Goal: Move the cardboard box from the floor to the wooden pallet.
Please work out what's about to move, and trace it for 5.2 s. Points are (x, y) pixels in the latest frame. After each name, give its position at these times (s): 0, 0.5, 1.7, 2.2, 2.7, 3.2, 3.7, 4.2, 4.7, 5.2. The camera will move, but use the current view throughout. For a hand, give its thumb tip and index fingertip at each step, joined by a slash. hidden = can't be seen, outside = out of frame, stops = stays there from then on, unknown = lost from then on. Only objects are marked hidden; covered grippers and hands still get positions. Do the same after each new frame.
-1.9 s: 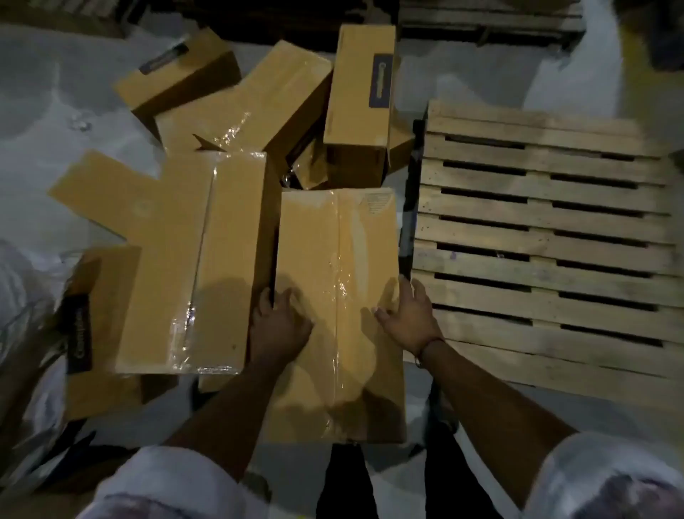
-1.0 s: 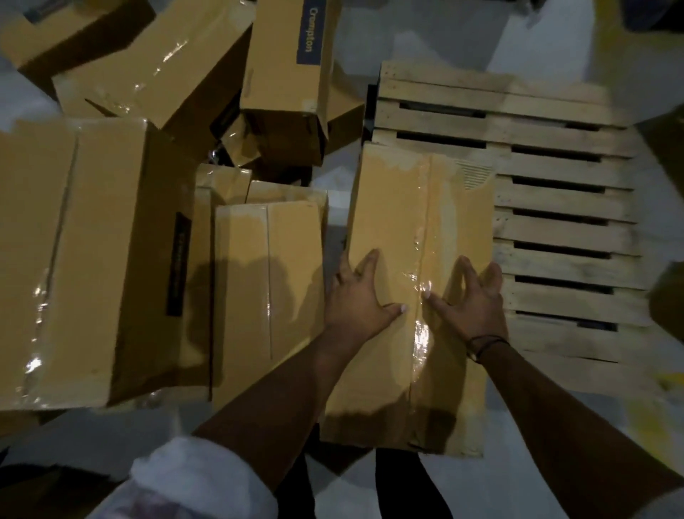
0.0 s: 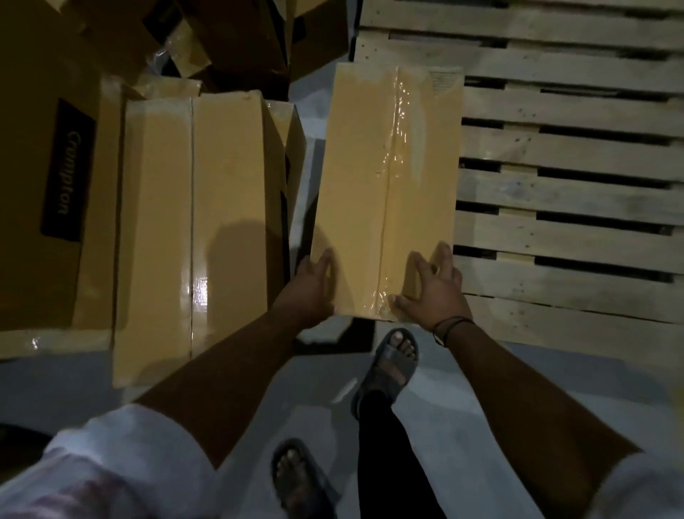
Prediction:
taped cardboard box with a printed corner mark: (389, 190) (371, 240) (378, 224) (362, 175) (364, 171) (370, 170) (365, 170) (368, 168) (377, 168) (431, 182)
left hand: (335, 309)/(326, 246) (313, 315)/(321, 264) (323, 320)/(310, 273) (332, 232)/(320, 190) (339, 193)/(335, 150) (338, 201)/(331, 147) (339, 212)/(323, 151) (343, 208)/(329, 155) (339, 229)/(330, 161) (209, 202)/(207, 181)
right hand: (393, 298)/(416, 253) (384, 322)/(409, 279) (398, 304)/(415, 267) (355, 173)/(374, 139) (332, 125)/(339, 87) (342, 114)/(351, 66) (333, 115)/(339, 68) (342, 151)/(353, 116) (375, 212)/(390, 175) (268, 224)/(282, 192)

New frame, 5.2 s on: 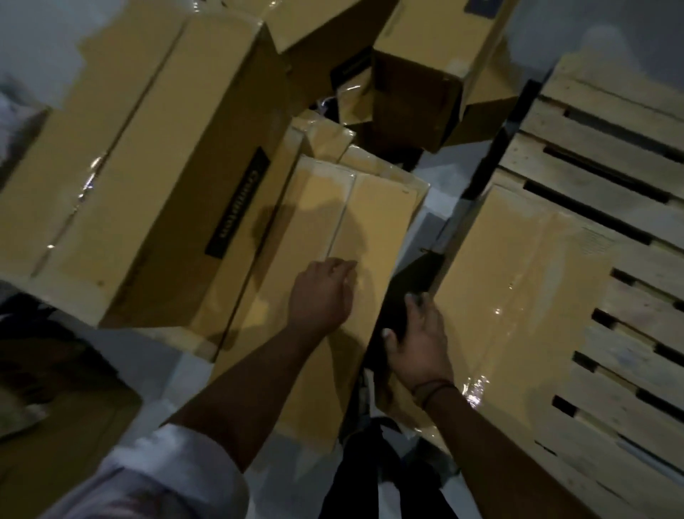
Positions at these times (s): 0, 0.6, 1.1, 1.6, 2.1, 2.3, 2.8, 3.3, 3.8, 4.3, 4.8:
taped brown cardboard box: (318, 289) (327, 292) (327, 295) (484, 265) outside outside (662, 401) (645, 406) (665, 431) (660, 421) (648, 406)
left hand: (348, 287)/(352, 264) (311, 309)/(290, 260) (318, 290)/(281, 234) (527, 237)/(465, 143) outside outside (652, 485)/(617, 419) (596, 505)/(571, 436) outside/(537, 484) outside/(555, 489) outside/(553, 445)
right hand: (389, 328)/(410, 298) (342, 332)/(352, 299) (320, 315)/(359, 284) (531, 270)/(596, 238) outside outside outside (677, 513)/outside outside outside outside

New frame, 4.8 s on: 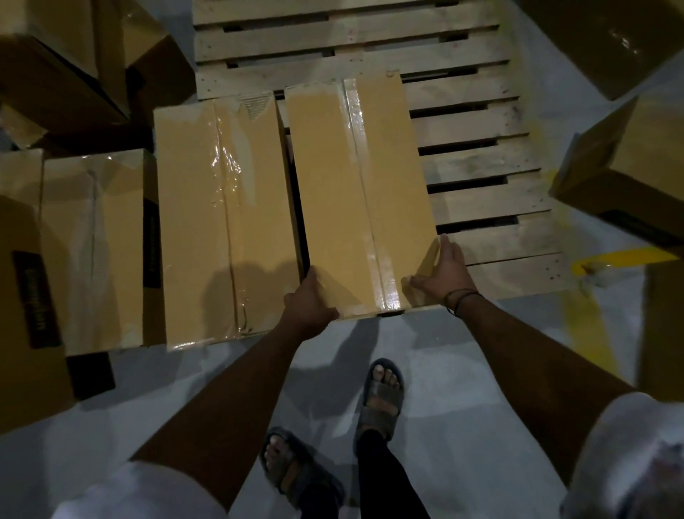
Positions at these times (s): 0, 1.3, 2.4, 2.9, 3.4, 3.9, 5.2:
taped brown cardboard box: (363, 193) (352, 204) (353, 203) (354, 196) (351, 193) (352, 195) (333, 183)
left hand: (341, 311)/(309, 266) (318, 331)/(320, 277) (317, 337)/(300, 283) (314, 321)/(302, 283) (313, 326)/(304, 278) (294, 318)/(303, 277) (43, 366)/(30, 334)
right hand: (407, 280)/(445, 237) (393, 300)/(415, 245) (396, 329)/(406, 261) (394, 313)/(405, 253) (393, 260)/(407, 256) (338, 305)/(353, 251) (30, 381)/(30, 311)

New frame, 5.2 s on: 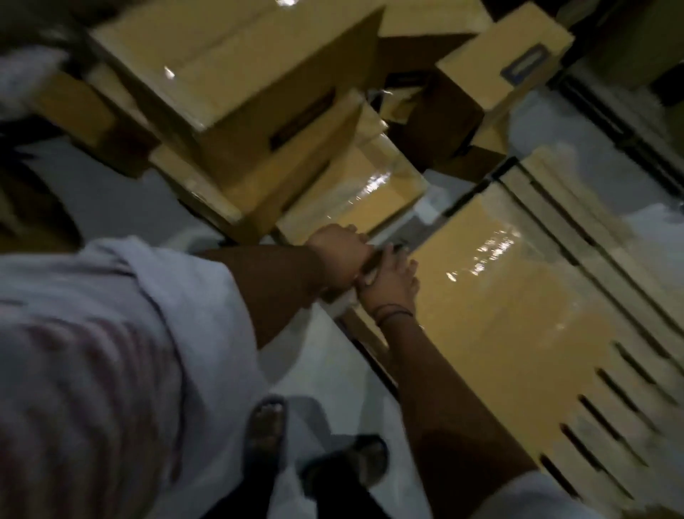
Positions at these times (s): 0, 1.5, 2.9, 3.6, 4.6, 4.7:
taped brown cardboard box: (246, 70) (243, 16) (632, 370) outside (641, 471) (643, 470)
left hand: (359, 271)/(368, 250) (241, 30)/outside (628, 370)/(619, 295) outside (581, 502)/(604, 444) (578, 499)/(605, 445)
right hand: (356, 275)/(389, 246) (249, 36)/(295, 44) (624, 375)/(663, 383) outside (616, 509)/(647, 481) (620, 515)/(647, 482)

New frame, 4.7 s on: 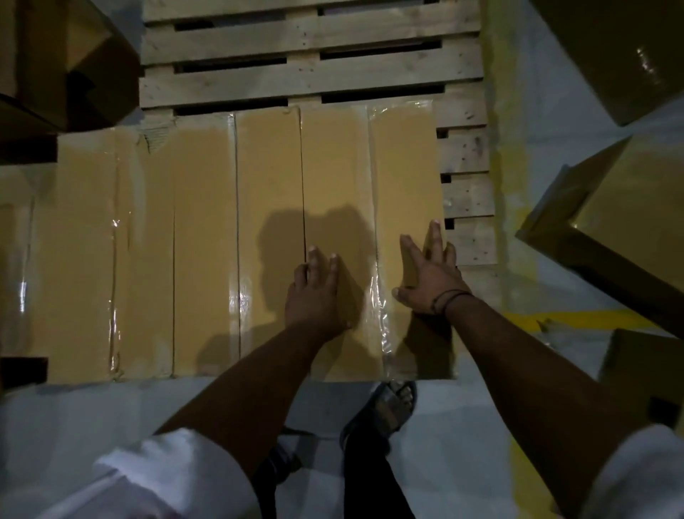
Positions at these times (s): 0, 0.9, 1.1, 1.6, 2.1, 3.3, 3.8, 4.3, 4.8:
left hand: (352, 323)/(333, 251) (324, 409)/(325, 331) (316, 410)/(324, 339) (300, 384)/(306, 336) (300, 357)/(309, 344) (322, 390)/(313, 336) (310, 392)/(310, 343) (299, 384)/(307, 342) (331, 358)/(318, 308)
right hand: (397, 294)/(406, 234) (393, 412)/(412, 342) (382, 409)/(405, 350) (406, 391)/(428, 343) (428, 384)/(437, 342) (423, 399)/(418, 347) (419, 406)/(412, 356) (415, 396)/(410, 346) (430, 345)/(462, 310)

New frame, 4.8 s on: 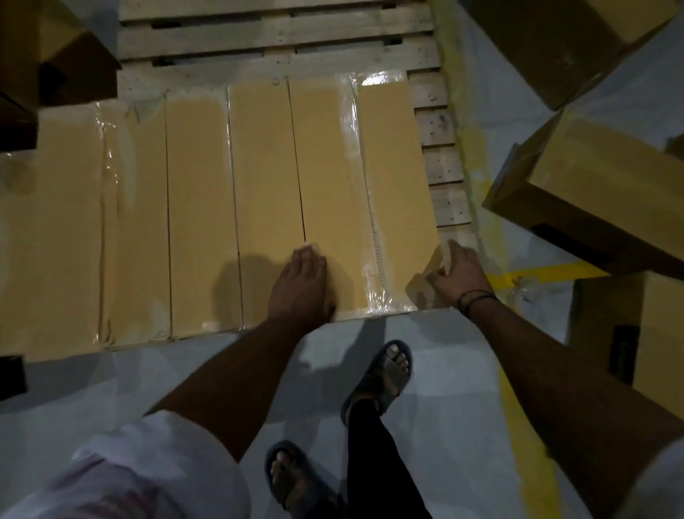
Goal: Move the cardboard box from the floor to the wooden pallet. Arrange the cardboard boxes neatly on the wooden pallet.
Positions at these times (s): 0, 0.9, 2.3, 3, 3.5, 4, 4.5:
taped brown cardboard box: (367, 195) (362, 203) (372, 273) stops
taped brown cardboard box: (636, 348) (636, 348) (636, 348) (636, 348) outside (668, 375) outside
left hand: (337, 295)/(320, 250) (339, 290)/(317, 226) (382, 251)/(371, 202) (612, 371)/(602, 328) outside (678, 436)/(655, 373) outside
right hand: (428, 272)/(451, 242) (390, 259)/(429, 222) (410, 237)/(443, 193) (644, 378)/outside outside outside outside

